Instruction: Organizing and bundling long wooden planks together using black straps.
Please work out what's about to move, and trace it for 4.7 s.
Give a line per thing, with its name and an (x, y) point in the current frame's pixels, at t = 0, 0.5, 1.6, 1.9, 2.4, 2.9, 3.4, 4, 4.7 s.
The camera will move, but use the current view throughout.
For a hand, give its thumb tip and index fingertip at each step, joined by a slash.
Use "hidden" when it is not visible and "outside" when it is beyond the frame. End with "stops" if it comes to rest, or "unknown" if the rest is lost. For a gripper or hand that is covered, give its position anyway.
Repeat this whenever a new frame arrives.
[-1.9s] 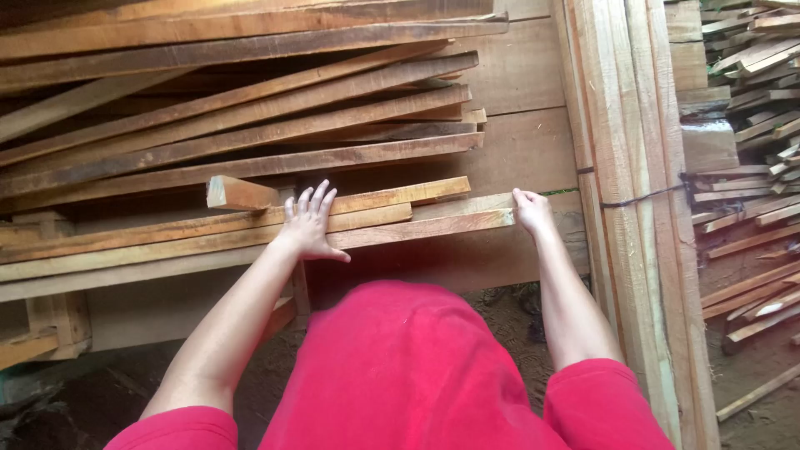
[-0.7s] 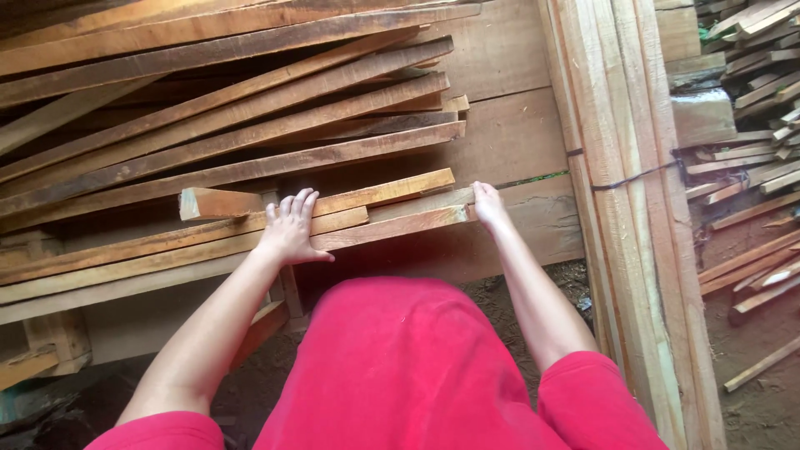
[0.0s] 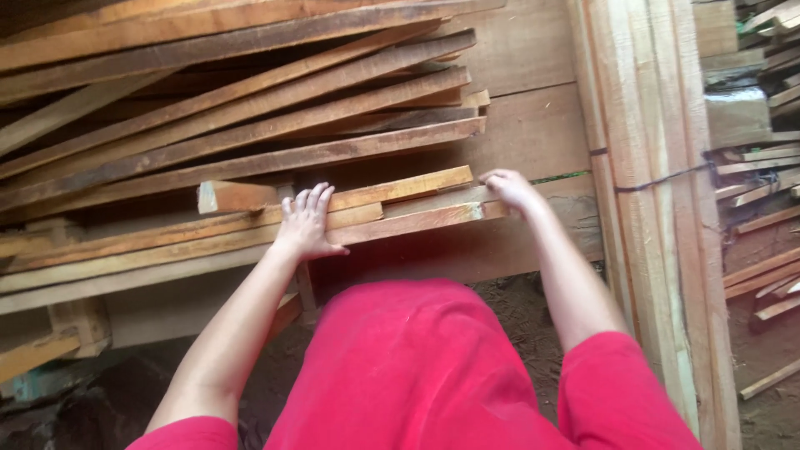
stack of long wooden planks: (222, 241) (225, 241) (228, 237) (230, 231) (225, 233) (234, 230) (230, 234) stops
left hand: (344, 253)/(330, 187) (348, 247)/(334, 191) (356, 225)/(338, 190) (353, 243)/(340, 181) (348, 247)/(337, 181) (352, 240)/(342, 178) (367, 242)/(360, 192) (419, 210)/(411, 190) (390, 213)/(374, 175)
right hand: (485, 186)/(476, 184) (472, 188)/(470, 184) (472, 167)/(470, 179) (465, 167)/(466, 173) (396, 213)/(396, 199) (364, 205)/(384, 202) (365, 205)/(381, 205) (421, 192)/(434, 185) (440, 193)/(445, 193)

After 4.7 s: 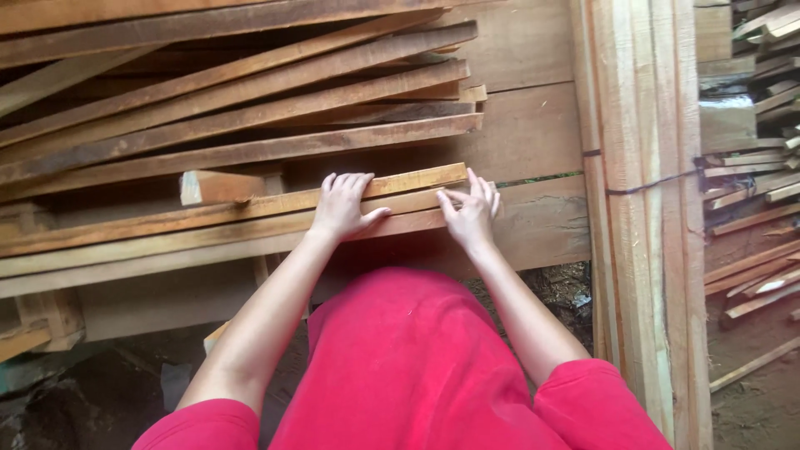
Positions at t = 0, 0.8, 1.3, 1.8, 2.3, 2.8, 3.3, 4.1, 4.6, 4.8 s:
stack of long wooden planks: (219, 233) (229, 239) (230, 240) (234, 241) (241, 243) (239, 236) stops
left hand: (387, 213)/(371, 174) (371, 215)/(360, 191) (380, 207)/(373, 192) (403, 209)/(395, 196) (451, 202)/(442, 192) (398, 214)/(396, 189) (401, 215)/(390, 179) (402, 242)/(386, 178) stops
right hand: (439, 194)/(443, 194) (436, 176)/(436, 180) (433, 192)/(430, 185) (459, 191)/(455, 183) (501, 187)/(497, 176) (505, 186)/(500, 188) (498, 154)/(487, 164) (488, 196)/(493, 187) (481, 195)/(494, 186) (493, 186)/(497, 183)

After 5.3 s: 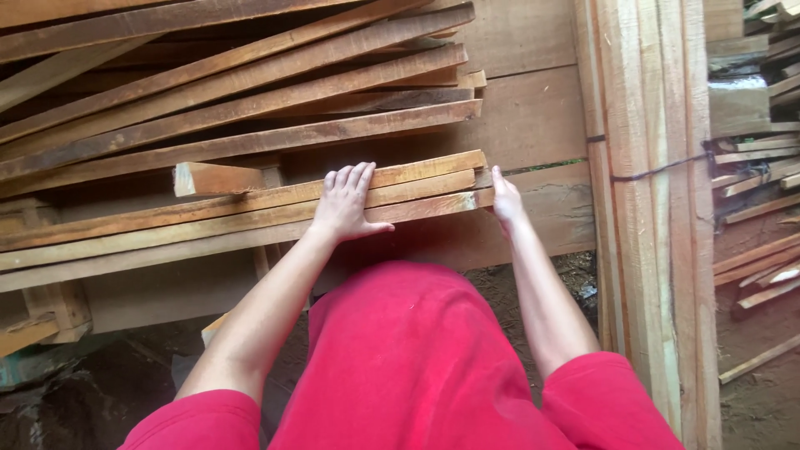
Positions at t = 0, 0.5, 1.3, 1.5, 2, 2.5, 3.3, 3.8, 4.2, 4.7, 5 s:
left hand: (388, 230)/(372, 163) (384, 235)/(372, 165) (384, 228)/(372, 161) (383, 228)/(372, 160) (383, 229)/(371, 162) (388, 227)/(375, 160) (391, 224)/(375, 161) (388, 224)/(369, 163) (392, 204)/(382, 184) (400, 199)/(391, 183) (400, 209)/(393, 176)
right hand: (488, 163)/(477, 173) (476, 176)/(475, 173) (467, 213)/(474, 190) (470, 216)/(475, 192) (475, 221)/(482, 194) (451, 210)/(455, 191) (485, 174)/(505, 158) (465, 187)/(496, 157) (454, 177)/(473, 176) (475, 167)/(480, 167) (491, 156)/(487, 151)

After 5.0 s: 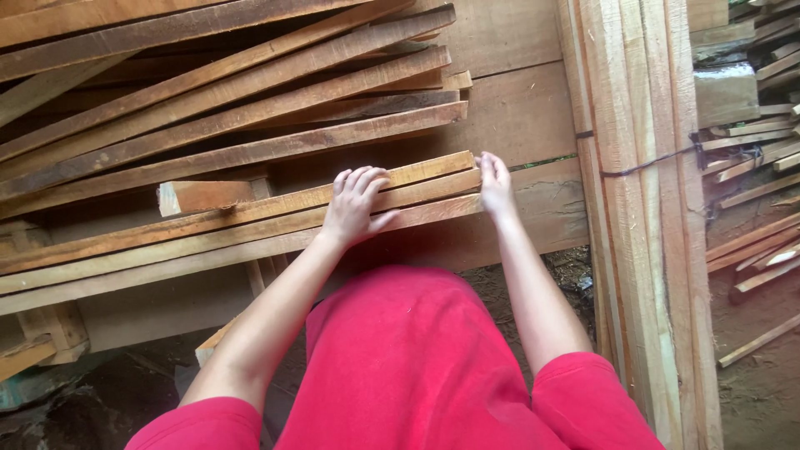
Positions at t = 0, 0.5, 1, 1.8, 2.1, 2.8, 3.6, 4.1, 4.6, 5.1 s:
stack of long wooden planks: (215, 239) (213, 233) (217, 237) (217, 234) (216, 233) (204, 234) (166, 228) (156, 228) (153, 231) (149, 233)
left hand: (395, 212)/(388, 179) (389, 230)/(400, 186) (411, 233)/(420, 187) (405, 229)/(405, 175) (403, 228)/(406, 173) (319, 231)/(314, 203) (227, 245)/(204, 190) (142, 246)/(186, 249) (124, 226)/(165, 230) (127, 231)/(165, 235)
right hand: (485, 157)/(481, 152) (466, 156)/(460, 153) (470, 154)/(464, 153) (469, 155)/(458, 152) (479, 152)/(467, 163) (404, 226)/(398, 166) (210, 248)/(188, 179) (226, 246)/(184, 189) (219, 250)/(179, 193) (202, 252)/(168, 196)

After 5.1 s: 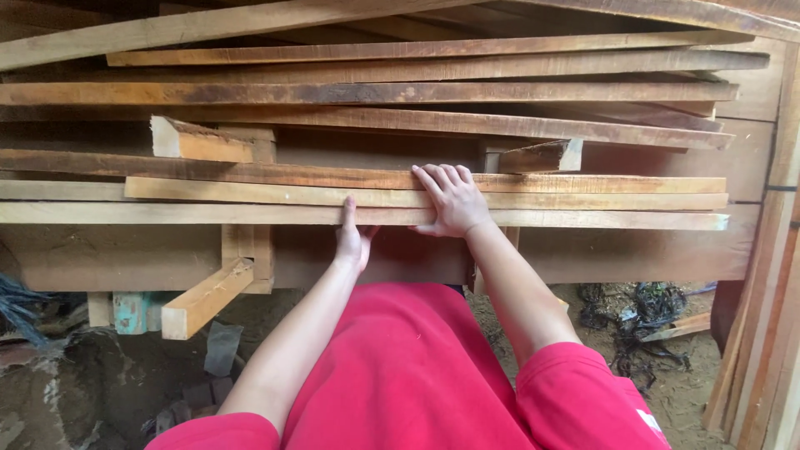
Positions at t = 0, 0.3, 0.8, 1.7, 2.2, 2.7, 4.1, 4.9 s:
stack of long wooden planks: (362, 198) (364, 199) (368, 198) (360, 196) (352, 214) (355, 209) (337, 203) (334, 181)
left hand: (350, 192)/(349, 201) (349, 192)/(350, 199) (347, 195)/(353, 193) (350, 192)/(355, 200) (345, 202)/(354, 203) (323, 196)/(328, 197) (304, 198)/(310, 199) (317, 193)/(323, 204)
right hand: (420, 231)/(415, 166) (420, 232)/(415, 168) (420, 230)/(417, 169) (406, 210)/(415, 156) (385, 201)/(406, 179) (370, 198)/(389, 183) (343, 192)/(366, 180) (351, 213)/(352, 145)

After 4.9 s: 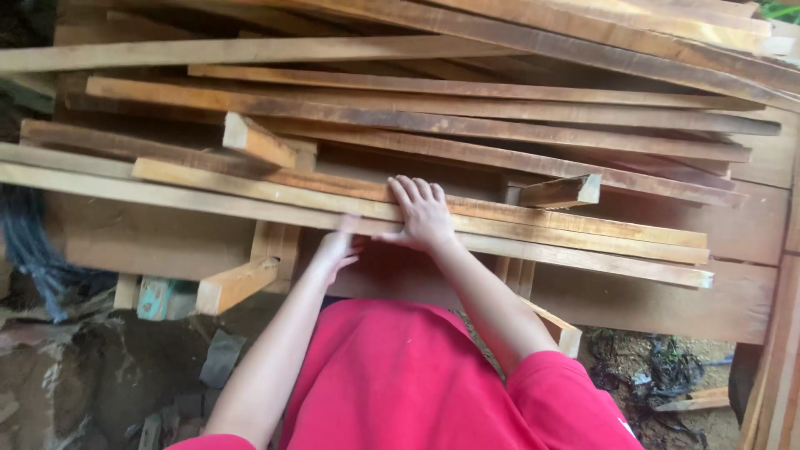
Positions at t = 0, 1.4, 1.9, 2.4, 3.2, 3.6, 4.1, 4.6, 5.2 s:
black strap: hidden hidden hidden (42, 263) (51, 223) (220, 213) (385, 233) (457, 260) (457, 250)
left hand: (351, 217)/(351, 228) (78, 228)/(82, 219) (24, 245)/(21, 242) (40, 239)/(32, 238) (78, 248)/(76, 241) (59, 242)/(44, 237) (280, 208)/(279, 193) (359, 214)/(354, 190) (382, 245)/(363, 193)
right hand: (380, 239)/(389, 177) (68, 229)/(73, 208) (26, 249)/(30, 236) (11, 236)/(29, 229) (4, 199)/(39, 209) (168, 170)/(185, 175) (380, 218)/(375, 223) (450, 239)/(445, 240) (454, 236)/(447, 234)

